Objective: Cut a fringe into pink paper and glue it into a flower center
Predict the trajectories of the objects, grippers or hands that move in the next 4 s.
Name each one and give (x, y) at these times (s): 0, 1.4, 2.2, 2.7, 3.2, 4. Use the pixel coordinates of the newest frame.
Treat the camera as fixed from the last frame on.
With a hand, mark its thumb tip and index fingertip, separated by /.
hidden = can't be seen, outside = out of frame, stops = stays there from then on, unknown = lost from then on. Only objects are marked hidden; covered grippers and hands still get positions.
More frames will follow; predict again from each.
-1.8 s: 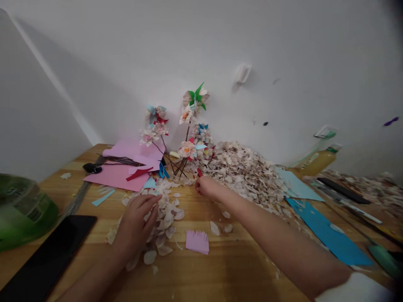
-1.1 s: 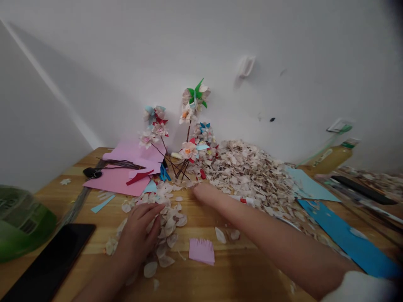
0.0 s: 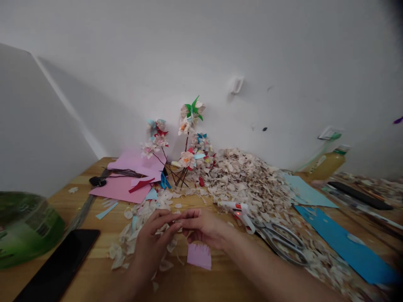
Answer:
fringed pink paper piece: (199, 256) (207, 259) (202, 248) (198, 245) stops
white hot glue gun: (239, 208) (239, 208) (248, 239) (225, 243) (219, 249) (218, 247)
left hand: (180, 223)/(182, 216) (198, 266)/(209, 257) (193, 242)/(195, 234) (193, 240)/(192, 232) stops
right hand: (176, 225)/(176, 224) (254, 232)/(254, 215) (242, 247)/(237, 238) (225, 257)/(224, 254) (220, 265)/(217, 258) (220, 264)/(218, 257)

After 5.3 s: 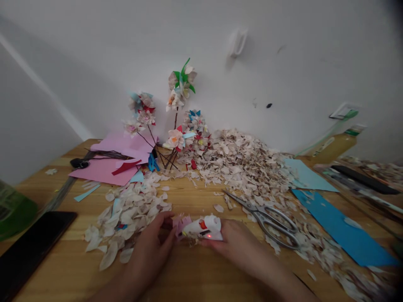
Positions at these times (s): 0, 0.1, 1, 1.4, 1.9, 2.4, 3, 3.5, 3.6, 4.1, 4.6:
white hot glue gun: (203, 227) (206, 226) (229, 214) (244, 196) (223, 195) stops
left hand: (175, 226)/(176, 216) (175, 226)/(176, 216) (173, 228)/(175, 217) (174, 227)/(175, 216) (172, 229)/(175, 218) (176, 232)/(177, 220) (167, 243)/(180, 223) (168, 249)/(187, 233) (168, 249)/(188, 232) (171, 248)/(190, 231) (171, 248)/(189, 234)
right hand: (202, 241)/(208, 239) (204, 239)/(209, 238) (222, 226)/(217, 219) (230, 203)/(231, 212) (215, 201)/(218, 197) (214, 216)/(218, 209) (192, 224)/(193, 214) (194, 226)/(191, 221) (194, 226)/(191, 222) (192, 222)/(189, 222) (192, 223)/(188, 222)

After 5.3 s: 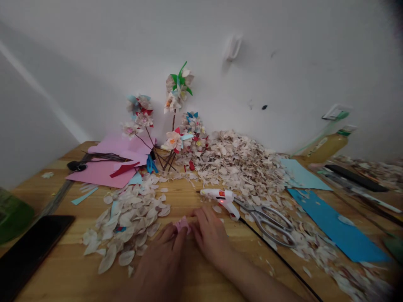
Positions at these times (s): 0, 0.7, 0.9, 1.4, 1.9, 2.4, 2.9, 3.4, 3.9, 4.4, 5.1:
fringed pink paper piece: (183, 226) (180, 230) (180, 232) (176, 224) (176, 225) (177, 223) (177, 220) (177, 223) (177, 223) (180, 225) (176, 219)
left hand: (170, 264)/(187, 228) (167, 275)/(186, 230) (164, 257)/(181, 221) (177, 233)/(165, 207) (180, 232)/(167, 209) (177, 230)/(161, 207) (174, 223)/(160, 204) (175, 225)/(157, 208) (174, 224)/(158, 206) (181, 230)/(165, 210) (173, 220)/(157, 204)
right hand: (196, 223)/(189, 220) (193, 228)/(187, 213) (192, 227)/(187, 213) (190, 221)/(196, 207) (179, 231)/(186, 210) (181, 226)/(188, 213) (185, 218)/(196, 213) (195, 211)/(196, 205) (205, 204)/(203, 206) (191, 217)/(196, 227) (205, 205)/(205, 206)

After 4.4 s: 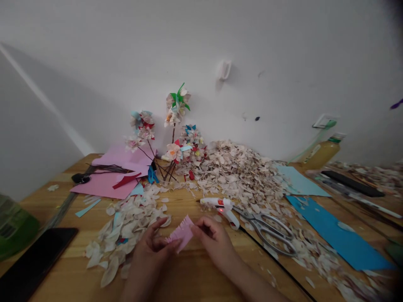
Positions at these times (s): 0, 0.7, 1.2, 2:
left hand: (182, 239)/(166, 220) (174, 229)/(159, 214) (176, 232)/(163, 217) (179, 235)/(167, 219)
right hand: (192, 226)/(196, 236) (205, 213)/(204, 214) (204, 211)/(201, 237) (201, 215)/(197, 213)

